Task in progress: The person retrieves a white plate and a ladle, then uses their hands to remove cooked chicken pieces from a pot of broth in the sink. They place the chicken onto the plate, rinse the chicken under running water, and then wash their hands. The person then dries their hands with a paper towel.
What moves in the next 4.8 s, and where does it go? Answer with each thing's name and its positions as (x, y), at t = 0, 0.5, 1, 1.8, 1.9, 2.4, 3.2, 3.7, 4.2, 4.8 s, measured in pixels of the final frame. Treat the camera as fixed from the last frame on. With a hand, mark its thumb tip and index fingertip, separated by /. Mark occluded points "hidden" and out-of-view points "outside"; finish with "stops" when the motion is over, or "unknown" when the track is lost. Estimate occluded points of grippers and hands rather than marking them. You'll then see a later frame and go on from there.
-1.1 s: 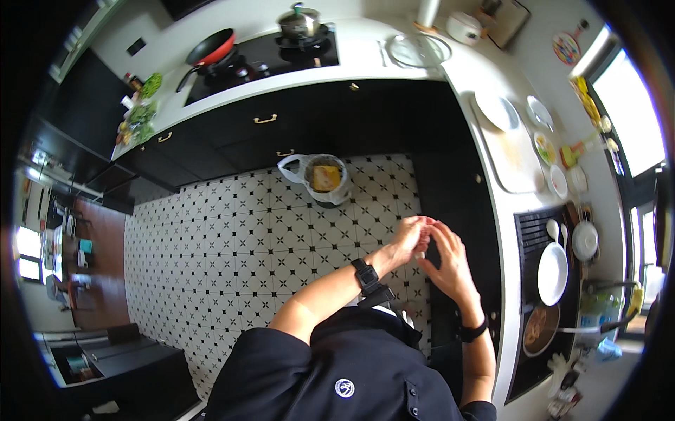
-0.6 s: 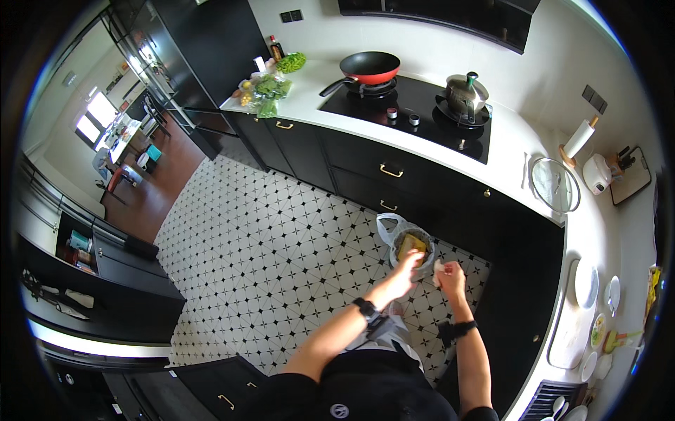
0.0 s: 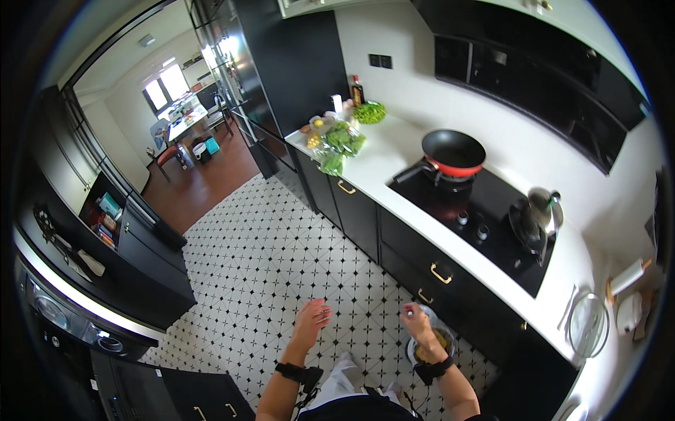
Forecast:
left hand: (317, 307)/(322, 300) (267, 205)/(273, 205) (289, 157)/(289, 157) (308, 154)/(312, 144) (306, 153)/(310, 144) (313, 137)/(317, 132) (352, 172)/(359, 169) (443, 304)/(453, 307) (494, 285)/(502, 283) (532, 320)/(540, 311)
right hand: (401, 316)/(405, 307) (335, 214)/(335, 209) (341, 160)/(341, 158) (340, 152)/(343, 153) (338, 152)/(341, 153) (337, 163)/(342, 161) (350, 231)/(359, 232) (444, 376)/(445, 379) (580, 342)/(581, 347) (582, 322)/(584, 327)

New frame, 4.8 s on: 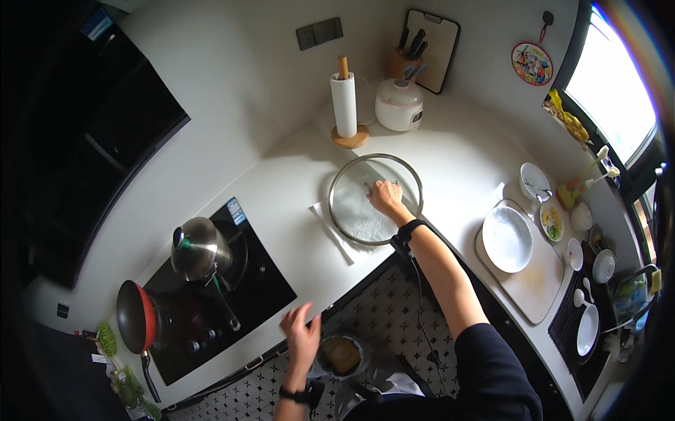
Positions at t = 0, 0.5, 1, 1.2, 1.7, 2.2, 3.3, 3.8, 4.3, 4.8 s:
white paper towel sheet: (349, 228) (354, 240) (354, 276) (340, 278) (388, 354) outside hidden (601, 393) stops
left hand: (318, 319)/(310, 306) (352, 271)/(349, 265) (315, 306)/(315, 311) (306, 304)/(312, 304) (380, 347)/(391, 337) (524, 412)/(527, 417) (603, 399)/(605, 389) (598, 391)/(603, 373) (608, 363)/(611, 355) (609, 354)/(612, 348)
right hand: (367, 196)/(376, 191) (365, 187)/(370, 188) (362, 187)/(369, 184) (365, 186)/(377, 183) (418, 364)/(408, 348) outside/(534, 412) unknown

